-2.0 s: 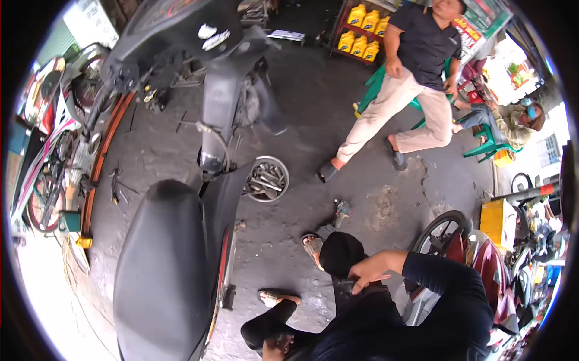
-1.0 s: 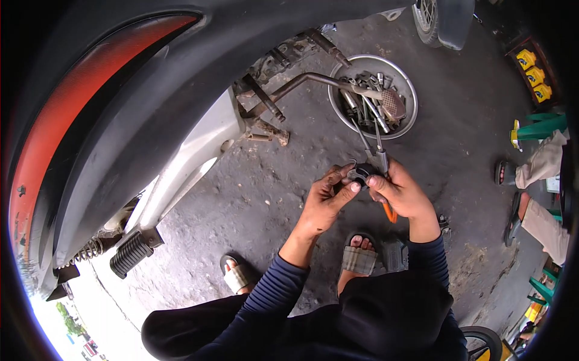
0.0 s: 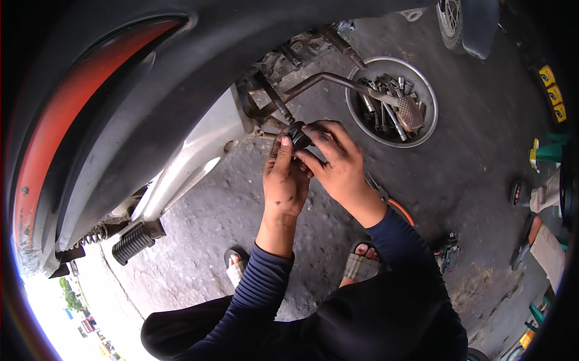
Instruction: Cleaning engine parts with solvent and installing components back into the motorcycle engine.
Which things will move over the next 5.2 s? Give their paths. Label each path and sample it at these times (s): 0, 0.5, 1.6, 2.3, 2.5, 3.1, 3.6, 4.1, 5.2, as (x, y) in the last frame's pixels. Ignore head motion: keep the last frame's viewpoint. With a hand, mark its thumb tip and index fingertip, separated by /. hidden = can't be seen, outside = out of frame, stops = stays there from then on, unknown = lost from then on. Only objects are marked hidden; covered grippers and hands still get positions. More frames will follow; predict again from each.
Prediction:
black round spring assembly: (298, 136) (310, 194) (292, 121) (273, 97) (271, 98) (274, 90) (261, 83) (270, 85) (260, 90)
left hand: (287, 143)/(295, 133) (298, 192)/(316, 183) (274, 117)/(291, 114) (254, 105)/(280, 97) (253, 106)/(279, 97) (254, 91)/(280, 83) (258, 100)/(277, 82) (256, 99)/(271, 87) (246, 99)/(263, 90)
right hand: (303, 153)/(309, 128) (257, 80)/(253, 95) (292, 136)/(304, 118) (288, 135)/(302, 117) (277, 124)/(289, 108) (288, 105)/(290, 96) (269, 90)/(277, 81) (279, 88)/(282, 84) (268, 83)/(260, 75)

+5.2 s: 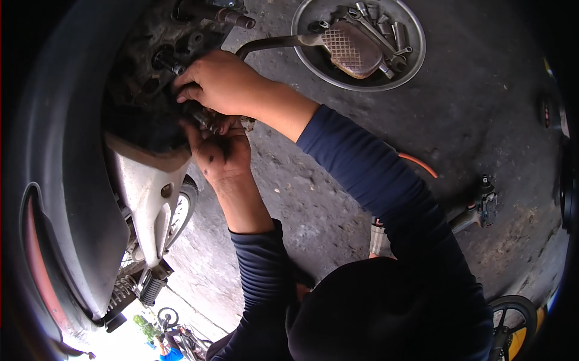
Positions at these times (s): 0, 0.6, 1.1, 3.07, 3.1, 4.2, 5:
black round spring assembly: (187, 104) (187, 105) (188, 104) (195, 101) (197, 99) (182, 89) hidden
left hand: (180, 119)/(192, 100) (178, 120)/(188, 104) (184, 117)/(195, 103) (204, 117)/(212, 108) (205, 115)/(212, 108) (197, 94)/(197, 73) (205, 104)/(207, 93)
right hand: (189, 93)/(178, 89) (187, 97)/(179, 88) (190, 94)/(181, 86) (215, 97)/(198, 82) (214, 97)/(197, 82) (186, 89)/(186, 79) (178, 91)/(185, 80)

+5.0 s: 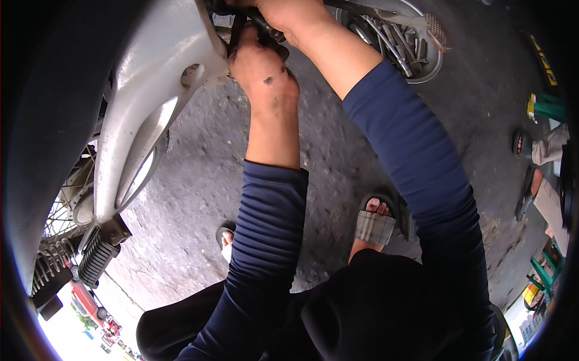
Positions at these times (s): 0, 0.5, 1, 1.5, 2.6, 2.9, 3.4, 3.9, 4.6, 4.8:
black round spring assembly: hidden hidden hidden hidden (224, 10) (228, 7) (236, 2) hidden hidden hidden
left hand: (250, 26)/(258, 17) (252, 26)/(259, 22) (250, 22)/(261, 21) (255, 13)/(265, 9) (241, 33)/(241, 22) (241, 27)/(253, 6) (243, 21)/(241, 14) (257, 46)/(267, 38) (128, 360)/(136, 359) (105, 351)/(109, 351)
right hand: outside outside outside outside (222, 13)/outside (225, 3)/outside (406, 164)/(416, 151) (433, 152)/(432, 141) unknown

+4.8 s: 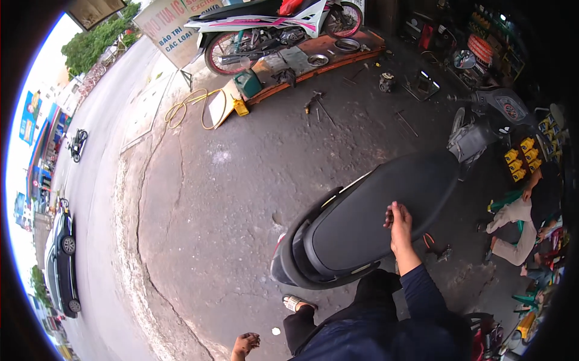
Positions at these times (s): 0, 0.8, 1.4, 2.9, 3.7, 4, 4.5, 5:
yellow-handled screwdriver: (308, 114) (308, 114) (308, 114) (235, 248) (368, 313) (405, 323) (452, 268) (429, 215)
left hand: (256, 335)/(258, 336) (190, 222)/(190, 225) (287, 71)/(287, 69) (252, 207)/(258, 209) (347, 322)/(348, 319) (367, 302)/(366, 299) (400, 294)/(399, 295) (411, 210)/(413, 209)
right hand: (395, 202)/(391, 210) (303, 140)/(309, 144) (290, 88)/(297, 86) (224, 253)/(228, 253) (304, 354)/(302, 357) (390, 332)/(391, 336) (446, 284)/(446, 281) (430, 223)/(430, 216)

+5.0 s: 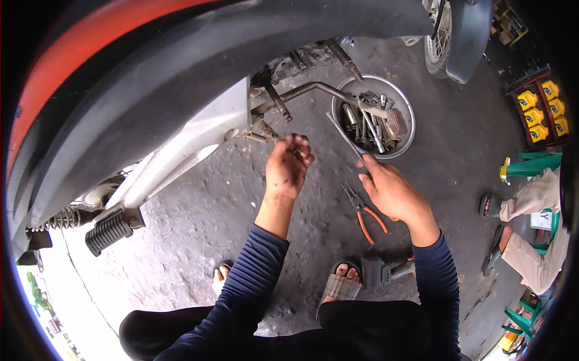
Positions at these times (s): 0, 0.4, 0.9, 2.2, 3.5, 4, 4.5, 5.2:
yellow-handled screwdriver: (356, 151) (331, 152) (307, 124) (316, 111) (313, 106) (316, 104) (335, 142) (347, 199)
left hand: (290, 134)/(300, 132) (259, 100)/(279, 95) (255, 89)/(277, 86) (262, 90)/(278, 91) (261, 92)/(279, 89) (259, 94)/(280, 88) (266, 89)/(276, 86) (249, 84)/(274, 82)
right hand: (361, 179)/(365, 157) (332, 169)/(329, 142) (307, 142)/(302, 123) (301, 139)/(301, 128) (297, 141)/(293, 136) (292, 136)/(286, 132) (324, 170)/(328, 168) (266, 82)/(275, 82)

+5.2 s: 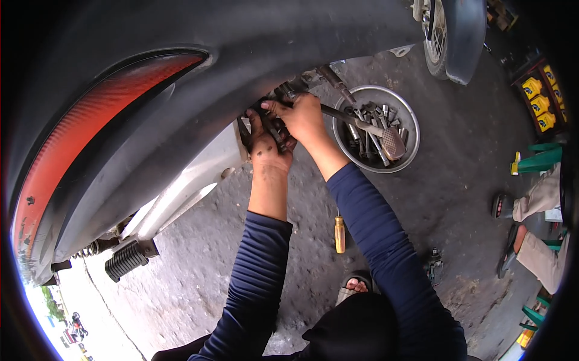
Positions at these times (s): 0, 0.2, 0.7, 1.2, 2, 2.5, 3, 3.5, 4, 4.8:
small metal ring: hidden hidden hidden hidden hidden hidden hidden (300, 176) (281, 147) hidden
left hand: (249, 109)/(274, 105) (244, 115)/(265, 105) (249, 110)/(264, 99) (251, 110)/(266, 97) (246, 114)/(266, 99) (282, 209)/(298, 203) (304, 222)/(301, 194) (282, 190)/(283, 171) (270, 153)/(284, 151) (259, 122)/(269, 115)
right hand: (265, 106)/(275, 104) (263, 107)/(272, 102) (260, 101)/(269, 96) (262, 99)/(268, 97) (263, 101)/(272, 99) (374, 211)/(385, 198) (375, 233)/(384, 224) (308, 180)/(306, 174) (287, 147)/(287, 145) (282, 104)/(281, 100)

